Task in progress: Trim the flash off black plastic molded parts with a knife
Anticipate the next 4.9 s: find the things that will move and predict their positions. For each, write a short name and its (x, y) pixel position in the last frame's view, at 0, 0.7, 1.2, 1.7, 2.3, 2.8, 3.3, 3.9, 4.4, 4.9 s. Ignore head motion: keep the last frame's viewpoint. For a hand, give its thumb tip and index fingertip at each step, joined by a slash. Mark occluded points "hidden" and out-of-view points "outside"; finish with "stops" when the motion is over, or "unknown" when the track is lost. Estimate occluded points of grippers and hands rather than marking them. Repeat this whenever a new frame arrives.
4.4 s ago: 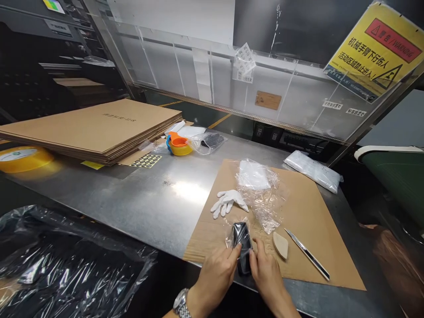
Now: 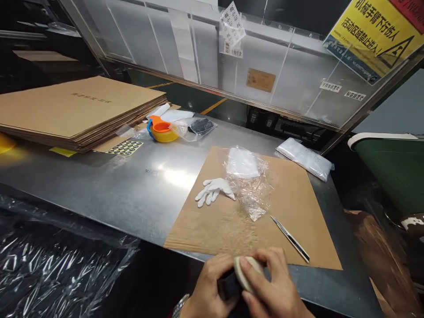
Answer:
black plastic molded part: (229, 284) (216, 280) (227, 287) (228, 312) outside outside outside (222, 289) (217, 284) (211, 285)
beige wedge-shaped sponge: (249, 272) (236, 289) (228, 286) (247, 282) (254, 292) (252, 296) (247, 292) (225, 296) (232, 307) (252, 293)
left hand: (245, 282)/(250, 279) (216, 267)/(225, 230) (224, 250)/(247, 264) (231, 266)/outside (238, 280)/outside (235, 284)/outside (230, 275)/outside (219, 254)/(237, 249) (216, 247)/(232, 244) (208, 245)/(225, 236)
right hand: (249, 291)/(239, 262) (236, 309)/(237, 274) (236, 301)/(226, 275) (248, 299)/(230, 280) (278, 310)/(241, 297) (269, 313)/(239, 297) (265, 308)/(237, 294) (227, 312)/(214, 287) outside/(219, 302) (259, 294)/(252, 279)

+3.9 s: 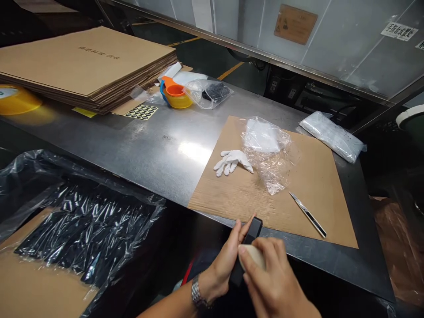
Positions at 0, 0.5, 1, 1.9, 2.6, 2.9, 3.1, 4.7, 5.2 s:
black plastic molded part: (245, 250) (242, 246) (236, 245) (243, 253) (251, 251) (253, 251) (254, 252) hidden hidden
beige wedge-shaped sponge: (252, 257) (257, 266) (276, 258) (282, 214) stops
left hand: (241, 220)/(258, 218) (239, 214)/(255, 213) (231, 211)/(248, 205) (243, 218)/(262, 225) (250, 215)/(270, 211) (252, 216)/(271, 211) (253, 217)/(270, 213) unknown
right hand: (253, 270)/(241, 248) (252, 277)/(244, 260) (280, 259)/(277, 246) (282, 226)/(286, 209) (285, 241)/(284, 225) (286, 244)/(285, 228) (286, 248)/(284, 231) unknown

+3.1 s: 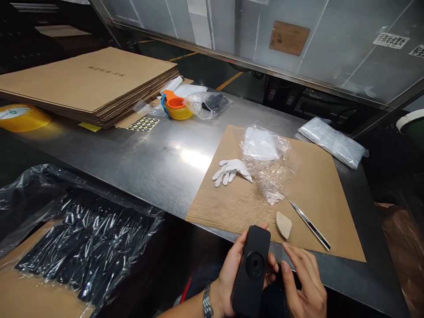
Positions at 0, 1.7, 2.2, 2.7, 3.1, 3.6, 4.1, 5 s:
black plastic molded part: hidden hidden outside (261, 228) (243, 263) (239, 290) (249, 284) (243, 282)
beige wedge-shaped sponge: (284, 225) (284, 225) (284, 225) (284, 225) (274, 252) (253, 294) (277, 274) (282, 266)

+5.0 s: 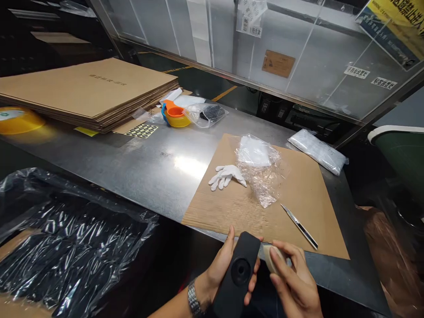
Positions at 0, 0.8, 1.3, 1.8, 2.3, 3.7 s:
black plastic molded part: (238, 275) (241, 271) (235, 266) (232, 258) (234, 268) (245, 279)
beige wedge-shaped sponge: (273, 258) (254, 254) (259, 266) (263, 276) (273, 222) (275, 221)
left hand: (235, 227)/(262, 250) (251, 237)/(258, 231) (231, 222)/(253, 225) (229, 223)/(245, 227) (243, 244)/(241, 241) (258, 277)/(256, 269)
right hand: (275, 277)/(269, 255) (257, 269)/(242, 248) unknown

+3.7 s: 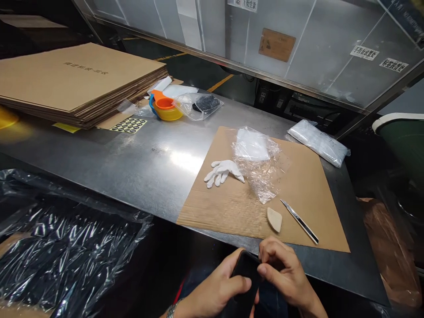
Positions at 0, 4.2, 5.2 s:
black plastic molded part: (242, 284) (205, 241) (211, 244)
metal utility knife: (300, 222) (241, 274) (242, 282)
left hand: (256, 282)/(254, 272) (183, 222)/(199, 208) (191, 220)/(209, 205)
right hand: (259, 268)/(263, 270) (248, 281)/(245, 273) (246, 285)/(244, 266)

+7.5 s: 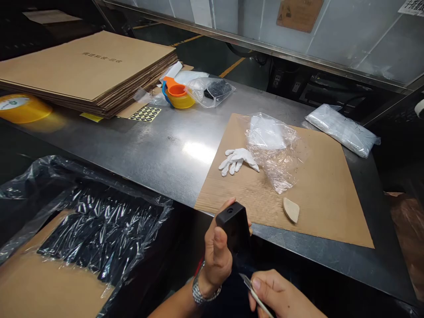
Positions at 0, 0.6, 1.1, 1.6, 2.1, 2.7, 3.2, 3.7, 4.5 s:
black plastic molded part: (235, 234) (245, 236) (252, 242) (251, 244) (251, 251) (254, 263) (257, 259) (256, 269) (257, 254)
metal utility knife: (257, 298) (277, 258) (278, 245) (278, 247) (289, 241) (296, 233) (269, 260) (273, 237) (284, 262)
left hand: (220, 225)/(228, 199) (239, 205)/(252, 204) (246, 210)/(262, 226) (247, 213)/(264, 233) (250, 216)/(267, 242) (254, 224)/(273, 249) (261, 226)/(271, 244) (262, 229)/(274, 251) (256, 222)/(272, 245)
right hand: (253, 278)/(251, 308) (264, 261)/(265, 267) (263, 244)/(274, 258) (257, 253)/(270, 254) (272, 231)/(271, 227) (277, 220)/(280, 236) (244, 279)/(261, 261) (255, 256)/(267, 244) (267, 256)/(264, 262)

